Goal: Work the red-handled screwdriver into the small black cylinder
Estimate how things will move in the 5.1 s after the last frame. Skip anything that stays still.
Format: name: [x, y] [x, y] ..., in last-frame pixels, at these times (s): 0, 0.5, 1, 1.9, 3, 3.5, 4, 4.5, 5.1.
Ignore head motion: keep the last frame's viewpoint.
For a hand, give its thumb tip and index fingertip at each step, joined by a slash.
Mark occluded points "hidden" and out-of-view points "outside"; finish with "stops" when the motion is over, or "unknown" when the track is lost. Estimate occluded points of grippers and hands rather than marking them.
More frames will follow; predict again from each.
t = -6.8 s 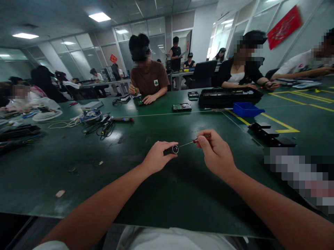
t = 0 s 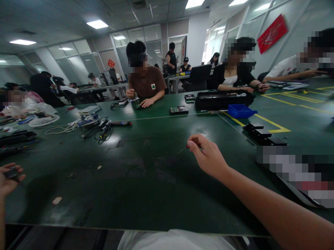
small black cylinder with silver rim: hidden hidden [77, 142] [167, 150] stops
right hand: [189, 142]/[188, 144] [189, 142]/[187, 144] [186, 144]/[184, 145] [191, 142]/[189, 143] [188, 144]/[185, 148] [188, 144]/[185, 144] [189, 145]/[185, 140] [186, 147]/[183, 138] [188, 144]/[183, 144]

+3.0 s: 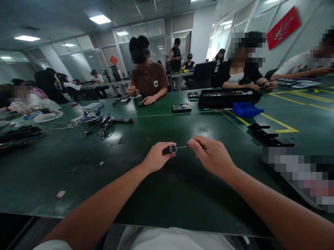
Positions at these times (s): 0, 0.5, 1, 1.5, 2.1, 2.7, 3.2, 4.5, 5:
red-handled screwdriver: [188, 147] [189, 147] [189, 144] [188, 146] [189, 147] [188, 147] [188, 146] [193, 144] [194, 142]
right hand: [191, 142]/[188, 146] [191, 142]/[188, 142] [192, 143]/[188, 138] [189, 145]/[186, 136] [191, 142]/[186, 142] [191, 144]/[185, 139] [189, 143]/[185, 139] [195, 136]/[192, 142] [196, 135]/[193, 140]

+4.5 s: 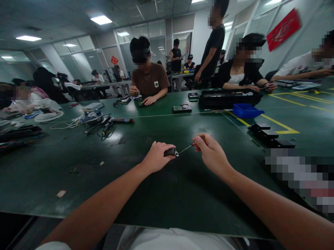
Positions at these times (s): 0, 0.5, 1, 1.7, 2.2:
left hand: [174, 157]/[176, 148] [175, 151]/[174, 144] [179, 157]/[175, 153] [177, 159]/[177, 157] [177, 159]/[175, 156]

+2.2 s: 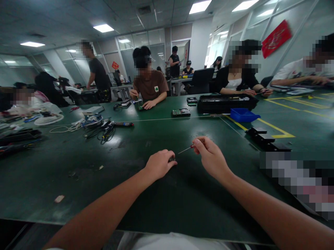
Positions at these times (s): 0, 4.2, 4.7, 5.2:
right hand: [196, 139]/[192, 145] [191, 142]/[189, 147] stops

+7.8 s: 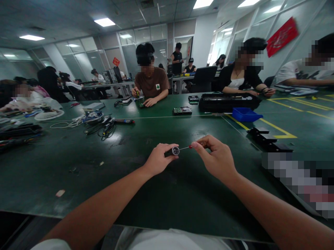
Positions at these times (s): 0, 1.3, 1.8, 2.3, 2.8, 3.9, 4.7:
right hand: [193, 143]/[194, 146] [194, 142]/[190, 144] [194, 142]/[192, 146] [194, 142]/[192, 146] [195, 141]/[190, 143] [196, 143]/[193, 140] [201, 134]/[198, 139]

